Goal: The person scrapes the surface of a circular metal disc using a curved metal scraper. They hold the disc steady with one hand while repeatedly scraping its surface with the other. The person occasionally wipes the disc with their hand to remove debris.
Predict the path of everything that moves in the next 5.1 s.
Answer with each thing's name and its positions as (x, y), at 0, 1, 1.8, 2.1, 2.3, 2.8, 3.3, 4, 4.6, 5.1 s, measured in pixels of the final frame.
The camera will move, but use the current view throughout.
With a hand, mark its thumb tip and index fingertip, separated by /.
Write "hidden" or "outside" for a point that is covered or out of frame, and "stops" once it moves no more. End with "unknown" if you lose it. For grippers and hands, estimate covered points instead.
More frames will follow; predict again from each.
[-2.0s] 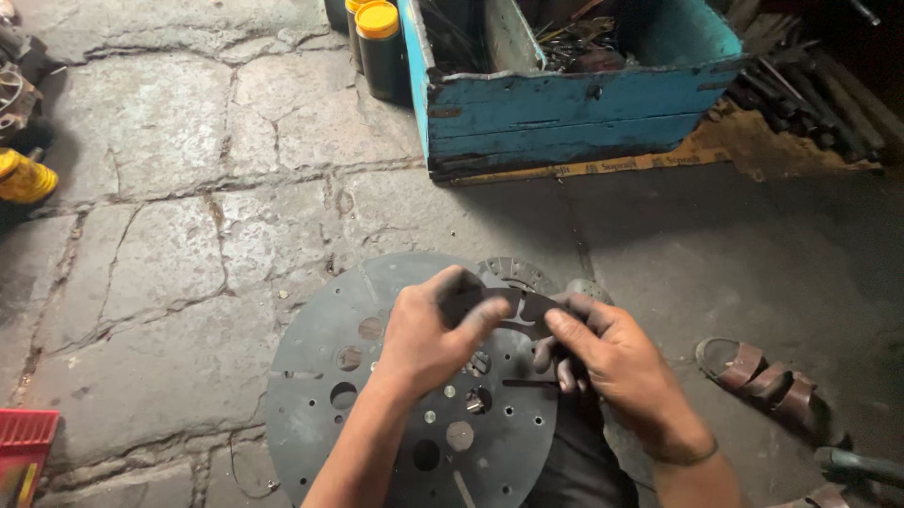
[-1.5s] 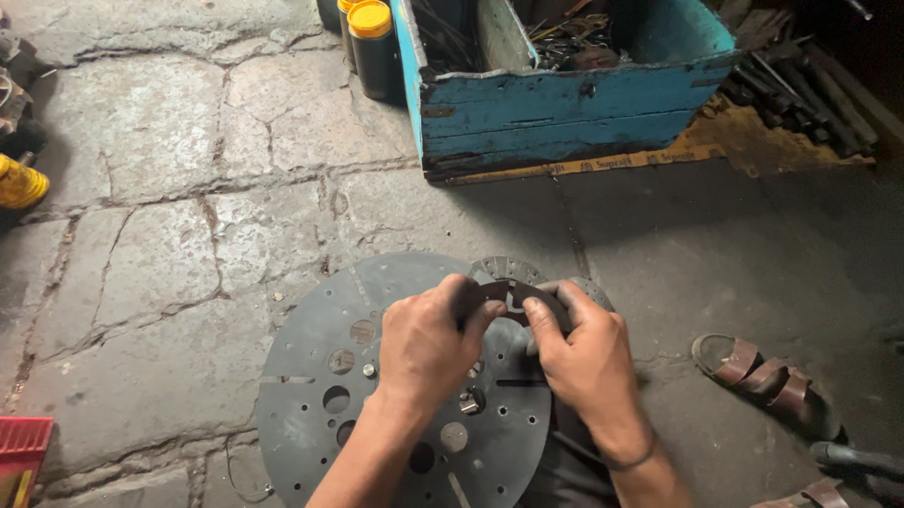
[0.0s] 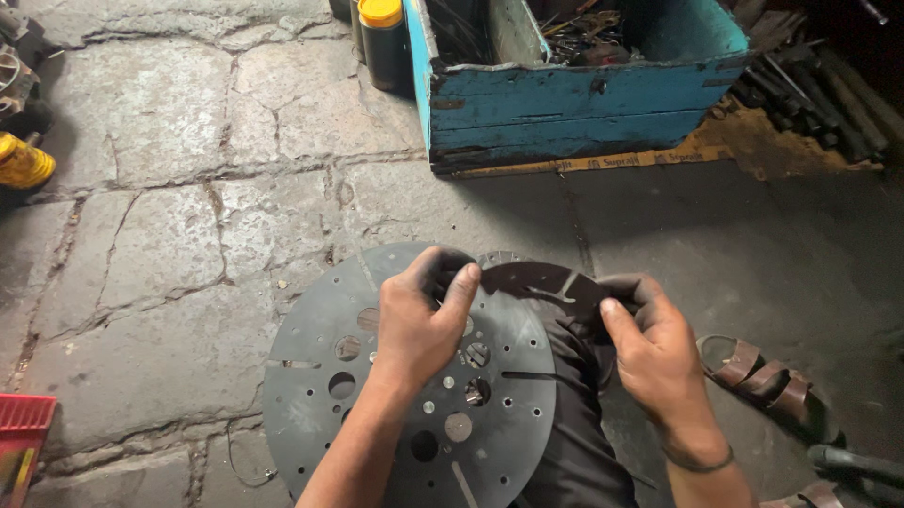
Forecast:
curved dark metal scraper: (562, 288) (617, 295) (609, 292) (604, 301) (608, 304) (622, 329) (615, 318) (591, 287) (575, 309) (572, 308)
left hand: (475, 265)/(472, 267) (440, 252)/(439, 256) (426, 250)/(432, 250) (432, 248)/(435, 251) (430, 249)/(430, 260) (432, 248)/(432, 259) (430, 249)/(431, 257) (430, 253)/(431, 252) (417, 253)/(417, 247) (393, 263)/(355, 244)
right hand: (608, 303)/(594, 292) (588, 290)/(580, 293) (564, 306)/(572, 287) (557, 314)/(567, 300) (558, 315)/(571, 300) (572, 338)/(588, 329) (569, 330)/(584, 319) (546, 297)/(558, 283) (524, 314)/(537, 296) (519, 317)/(530, 299)

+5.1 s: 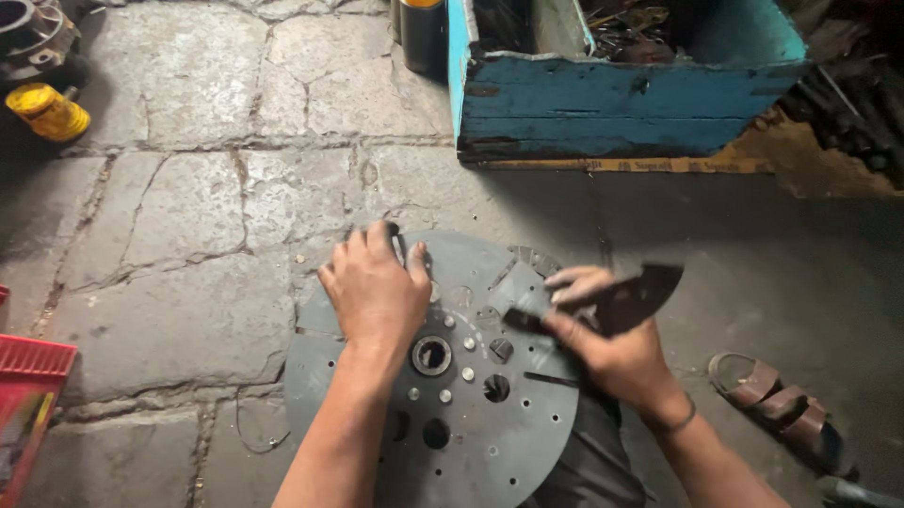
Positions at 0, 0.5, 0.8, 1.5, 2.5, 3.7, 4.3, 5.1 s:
curved dark metal scraper: (602, 308) (606, 259) (591, 276) (582, 285) (613, 297) (610, 321) (627, 284) (635, 296)
right hand: (544, 312)/(557, 294) (553, 271)/(564, 260) (550, 270)/(557, 260) (534, 285)/(544, 268) (558, 309)/(572, 298) (558, 332)/(550, 315) (583, 299)/(573, 287) (586, 308)/(573, 297)

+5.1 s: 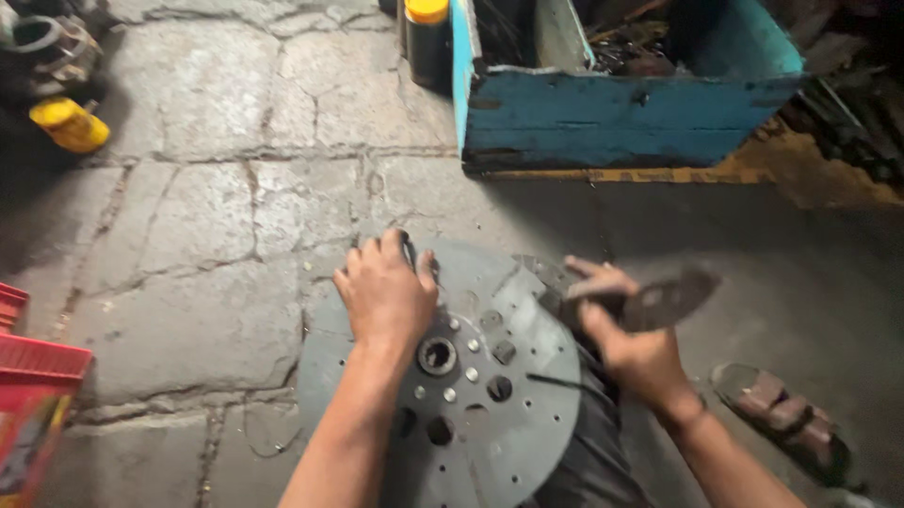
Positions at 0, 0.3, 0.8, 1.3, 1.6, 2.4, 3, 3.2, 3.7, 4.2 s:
curved dark metal scraper: (636, 305) (631, 339) (633, 332) (635, 339) (619, 366) (601, 354) (620, 290) (611, 284) (597, 294) (612, 265)
right hand: (588, 316)/(576, 305) (578, 342)/(568, 328) (582, 334)/(574, 319) (585, 341)/(573, 326) (559, 346)/(552, 341) (562, 331)/(554, 314) (573, 301)/(564, 289) (568, 289)/(560, 277) (549, 289)/(540, 279) (569, 270)/(561, 262)

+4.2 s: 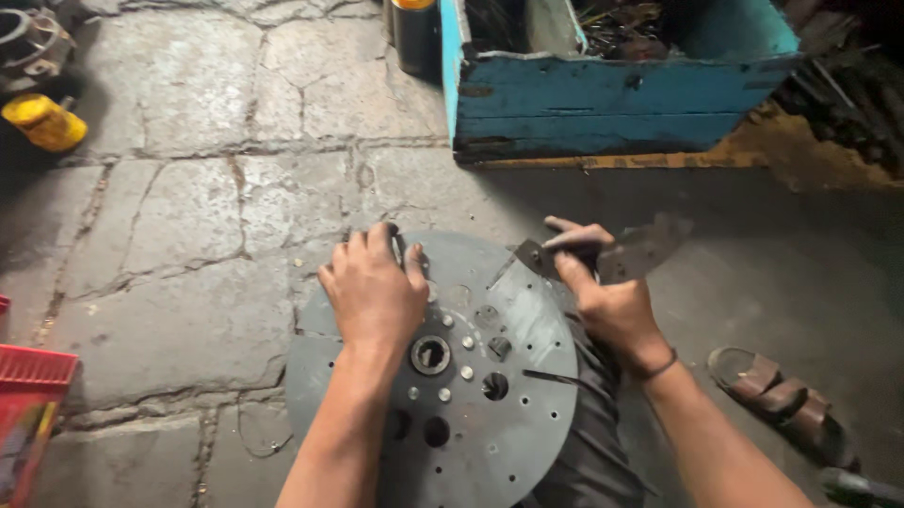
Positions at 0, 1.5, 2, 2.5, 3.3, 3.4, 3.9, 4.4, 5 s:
curved dark metal scraper: (607, 257) (615, 243) (616, 252) (622, 259) (609, 245) (603, 244) (619, 268) (602, 289) (595, 291)
right hand: (563, 262)/(555, 255) (571, 265)/(565, 252) (576, 273)/(568, 260) (582, 281)/(573, 268) (564, 270)/(556, 259) (560, 263)/(553, 253) (561, 280)/(561, 270) (542, 286)/(545, 274) (536, 287)/(541, 276)

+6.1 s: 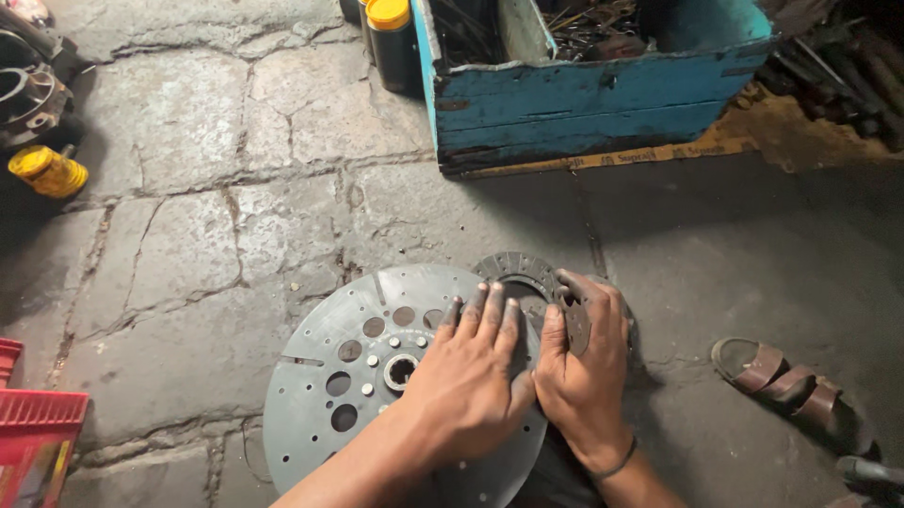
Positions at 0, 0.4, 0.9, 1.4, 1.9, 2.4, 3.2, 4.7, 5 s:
curved dark metal scraper: (571, 316) (562, 313) (547, 307) (538, 307) (533, 294) (538, 310) (601, 327) (620, 336) (614, 336)
left hand: (532, 377)/(504, 298) (551, 479)/(517, 352) (493, 347)/(450, 271) (425, 309)/(362, 255) (539, 375)/(485, 281) (409, 277)/(371, 234) (346, 283)/(334, 295) (364, 273)/(330, 292) (363, 274)/(328, 292)
right hand: (555, 309)/(567, 275) (545, 309)/(556, 275) (533, 308)/(537, 275) (527, 311)/(527, 281) (533, 311)/(534, 280) (529, 314)/(528, 285) (576, 325)/(569, 306) (575, 360)/(570, 339) (571, 357)/(567, 336)

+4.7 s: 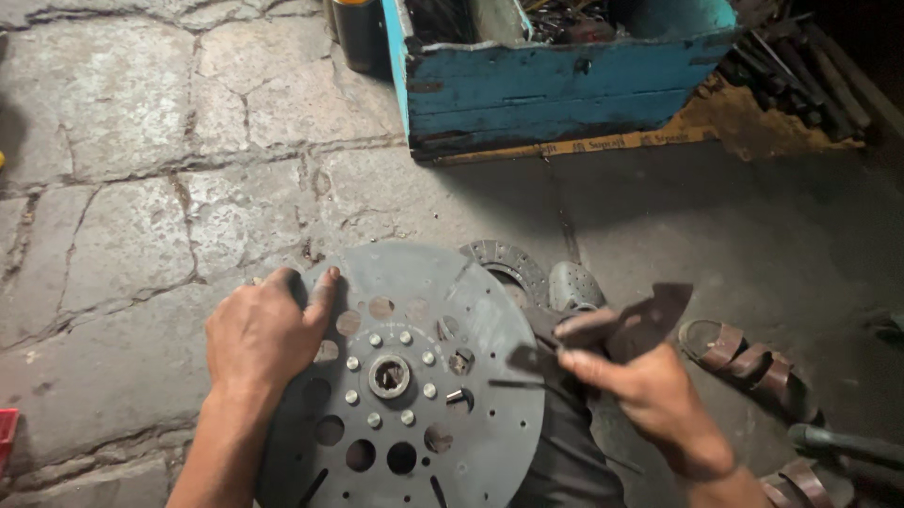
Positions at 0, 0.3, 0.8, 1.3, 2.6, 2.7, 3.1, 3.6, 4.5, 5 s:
curved dark metal scraper: (612, 334) (606, 334) (600, 336) (590, 346) (582, 319) (579, 343) (582, 329) (573, 345) (579, 308) (586, 309)
right hand: (566, 361)/(559, 339) (562, 359)/(557, 336) (555, 357)/(547, 334) (543, 365)/(538, 343) (538, 344)/(535, 327) (528, 355)/(524, 334) (533, 351)/(531, 331) (521, 363)/(519, 339) (536, 336)/(533, 317) (541, 336)/(538, 318)

